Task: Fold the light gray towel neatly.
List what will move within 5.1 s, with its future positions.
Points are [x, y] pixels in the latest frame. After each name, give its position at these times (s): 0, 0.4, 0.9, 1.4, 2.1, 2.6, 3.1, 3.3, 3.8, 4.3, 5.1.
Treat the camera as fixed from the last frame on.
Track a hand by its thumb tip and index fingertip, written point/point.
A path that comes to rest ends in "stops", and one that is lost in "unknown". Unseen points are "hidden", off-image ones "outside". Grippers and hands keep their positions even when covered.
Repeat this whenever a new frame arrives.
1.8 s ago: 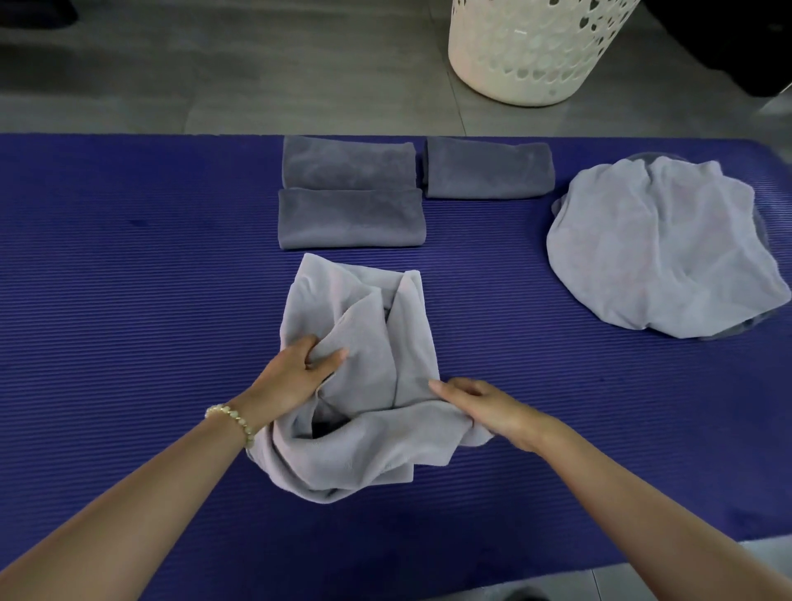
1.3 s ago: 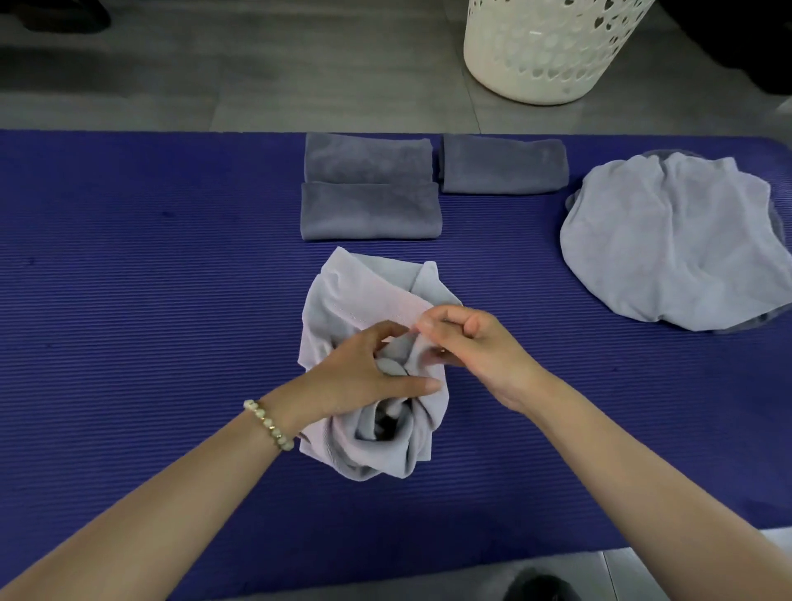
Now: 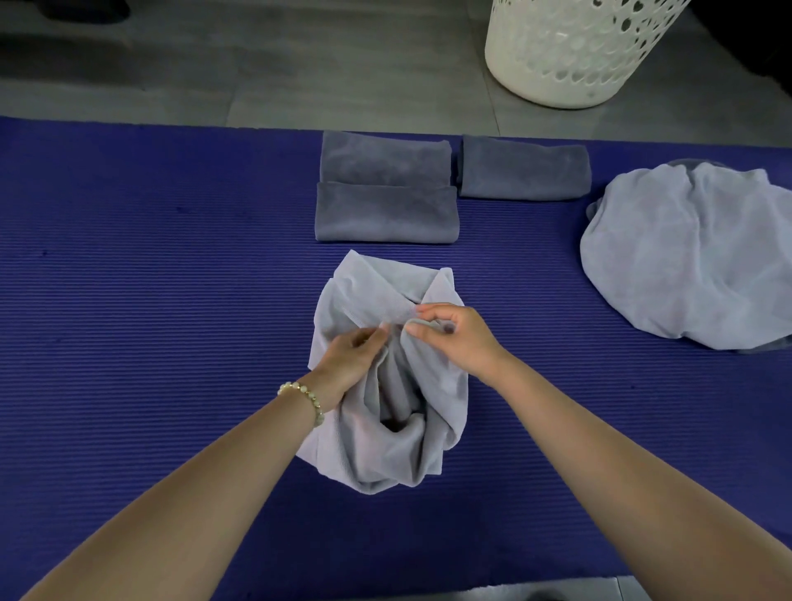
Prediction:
light gray towel: [387, 374] [384, 373] [382, 378] [387, 383] hidden hidden hidden hidden [399, 417] [372, 450] [372, 433]
left hand: [391, 325]/[399, 341] [396, 313]/[395, 349] [395, 330]/[412, 362] [428, 351]/[447, 365] unknown
right hand: [406, 329]/[408, 327] [412, 334]/[412, 341] [430, 347]/[427, 351] [424, 336]/[415, 322] unknown

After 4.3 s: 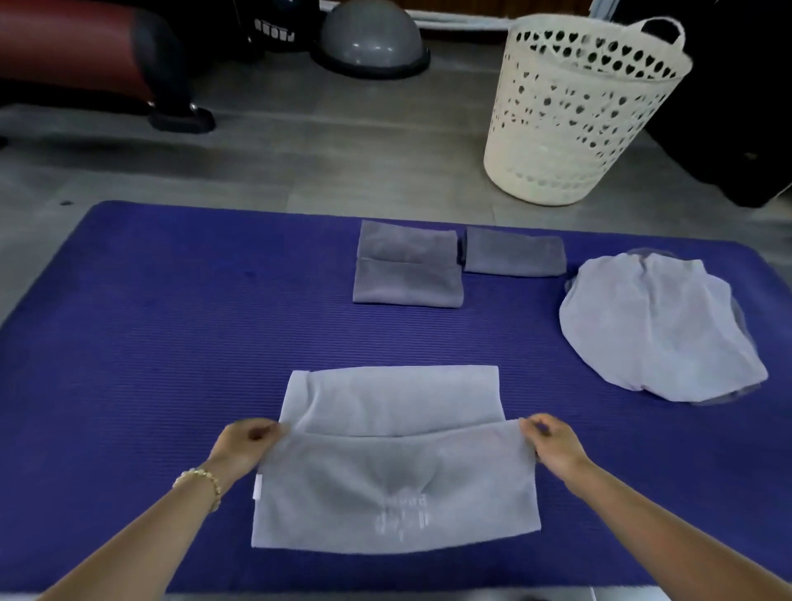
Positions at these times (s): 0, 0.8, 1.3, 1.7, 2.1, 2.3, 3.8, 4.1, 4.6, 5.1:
light gray towel: [397, 459] [393, 454] [395, 446] [397, 441] [399, 427] [400, 426] [396, 419] [430, 415] [442, 417] [461, 423]
left hand: [288, 427]/[282, 442] [287, 358]/[287, 367] [317, 415]/[316, 398] [304, 410]/[310, 414] [304, 394]/[298, 411] [313, 384]/[312, 402] [305, 414]/[297, 426] [404, 402]/[395, 364] [416, 418]/[408, 381] [449, 404]/[445, 368]
right hand: [521, 418]/[520, 430] [500, 361]/[497, 370] [476, 408]/[481, 403] [493, 420]/[499, 410] [492, 389]/[498, 395] [497, 386]/[497, 395] [458, 435]/[463, 404] [477, 406]/[464, 407] [454, 400]/[458, 411] [506, 424]/[509, 435]

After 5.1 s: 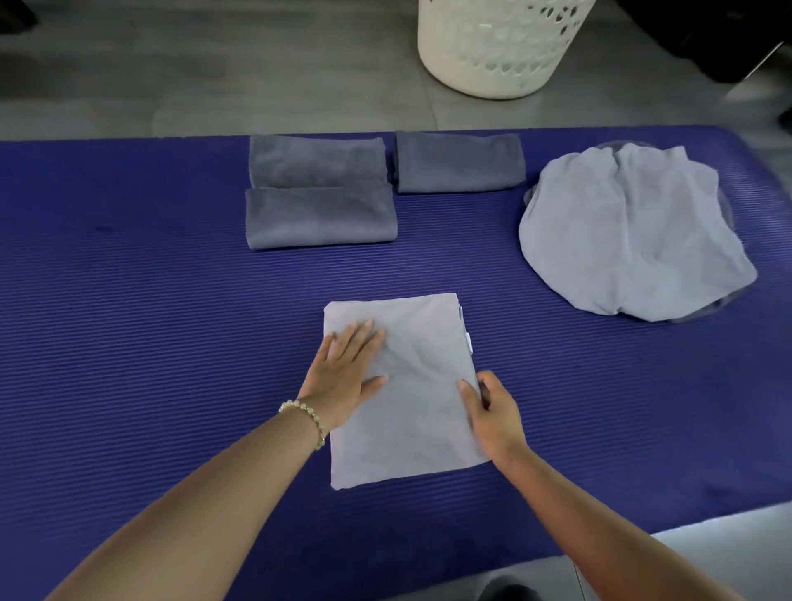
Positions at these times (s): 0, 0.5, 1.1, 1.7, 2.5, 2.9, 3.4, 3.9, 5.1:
light gray towel: [402, 390] [402, 391] [393, 402] [314, 303] [332, 364] [332, 352] [340, 405] [344, 383] [347, 362]
left hand: [384, 370]/[376, 323] [381, 317]/[357, 303] [383, 342]/[386, 343] [262, 273]/[281, 255] [320, 440]/[318, 372] [313, 407]/[318, 377] [272, 383]/[275, 405] [272, 363]/[256, 398] [283, 339]/[289, 360]
right hand: [459, 382]/[464, 395] [460, 378]/[465, 385] [454, 385]/[475, 371] [403, 329]/[391, 321] [357, 443]/[350, 373] [362, 407]/[352, 374] [372, 405]/[374, 403] [401, 353]/[414, 347] [408, 359]/[413, 366]

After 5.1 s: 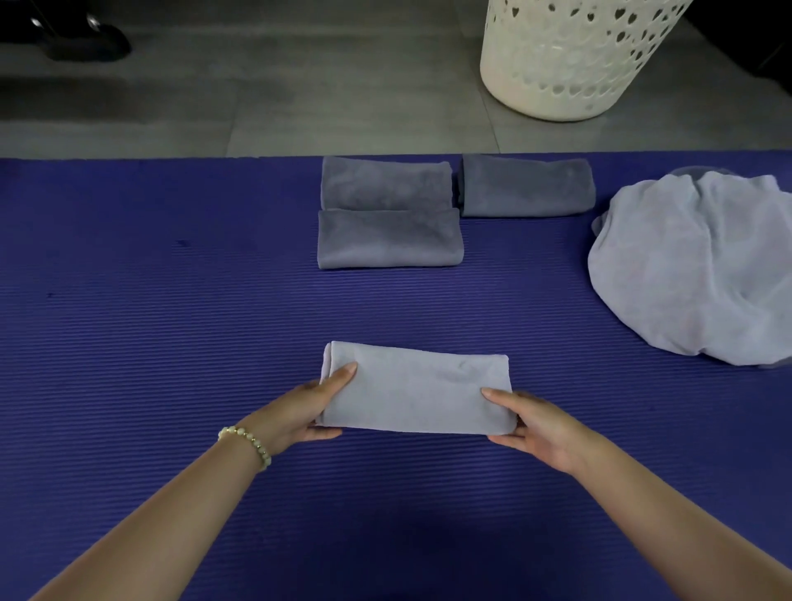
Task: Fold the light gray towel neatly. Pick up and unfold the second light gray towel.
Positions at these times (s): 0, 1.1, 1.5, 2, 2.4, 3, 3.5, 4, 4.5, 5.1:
light gray towel: [417, 390] [384, 219] stops
light gray towel: [699, 266] [699, 266] [699, 266] [699, 266] [710, 265] [631, 338] [550, 384] hidden hidden outside
left hand: [357, 364]/[358, 384] [377, 234]/[344, 195] [527, 392]/[507, 346] [555, 398]/[520, 353] [556, 407]/[523, 353] [527, 339]/[534, 360] [674, 184]/[687, 231] unknown
right hand: [479, 393]/[480, 398] [482, 243]/[495, 233] [633, 351]/[661, 335] [681, 329]/[739, 300] [690, 340]/[693, 342] [531, 414]/[549, 425] [679, 233]/[629, 185] unknown

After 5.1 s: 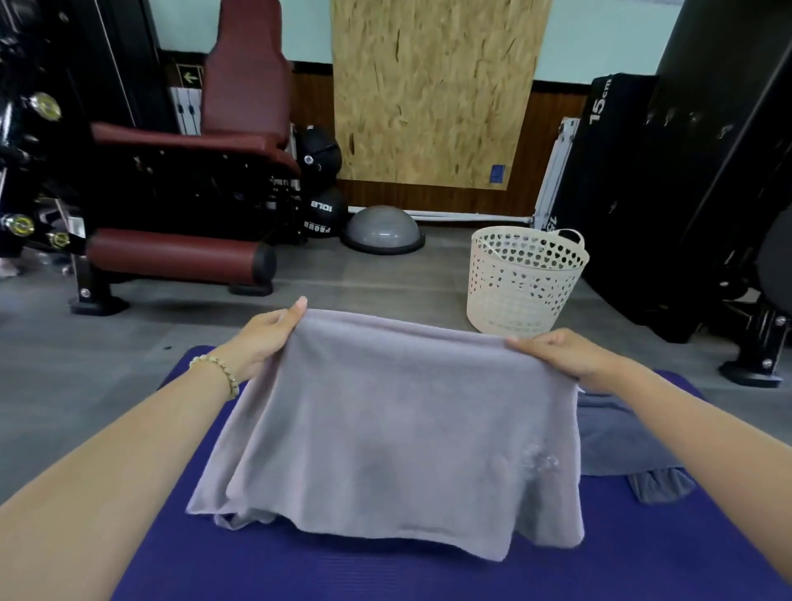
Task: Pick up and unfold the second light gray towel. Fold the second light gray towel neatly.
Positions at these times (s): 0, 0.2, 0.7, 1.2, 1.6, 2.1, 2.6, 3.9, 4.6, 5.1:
light gray towel: [402, 427] [397, 371] [387, 416] [403, 486] [397, 503] [401, 481] [454, 522] [435, 525] [444, 535] [443, 532]
left hand: [312, 297]/[314, 329] [295, 242]/[303, 267] [314, 367]/[319, 389] [383, 433]/[388, 447] [429, 460]/[420, 457] [491, 451]/[499, 443] [528, 452]/[520, 457] [563, 583]/[561, 584] [377, 481]/[369, 469] [348, 458]/[347, 476]
right hand: [501, 341]/[528, 372] [511, 276]/[515, 302] [461, 401]/[485, 423] [494, 470]/[494, 488] [495, 483]/[503, 492] [494, 455]/[487, 465] [539, 465]/[527, 472] [602, 573]/[611, 580] [461, 492]/[467, 489] [397, 483]/[399, 474]

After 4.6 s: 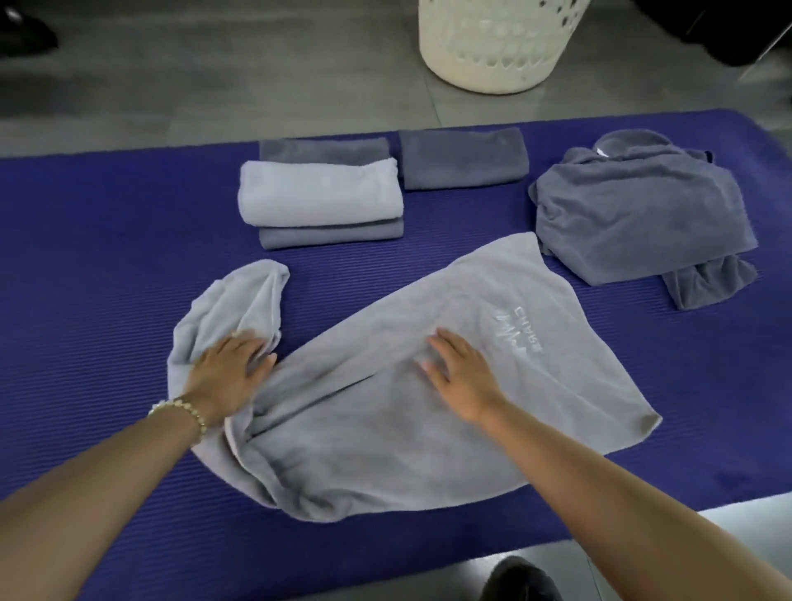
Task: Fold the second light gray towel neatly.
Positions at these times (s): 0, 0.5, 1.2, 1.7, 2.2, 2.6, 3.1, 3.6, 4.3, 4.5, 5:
light gray towel: [396, 403] [384, 410] [278, 417] [263, 426] [261, 423] [234, 417] [198, 419] [149, 415] [111, 376] [116, 374] [144, 375]
left hand: [274, 354]/[264, 333] [206, 330]/[210, 360] [26, 437]/[41, 485] [76, 390]/[82, 410] [141, 399]/[128, 349] [88, 324]/[91, 333] [83, 338]/[66, 356] outside outside outside outside
right hand: [417, 353]/[428, 336] [305, 356]/[314, 335] [172, 313]/[192, 299] [139, 368]/[145, 417] [135, 362]/[152, 363] [92, 297]/[101, 325] [25, 265]/[25, 274] [34, 242]/[43, 246] outside outside outside

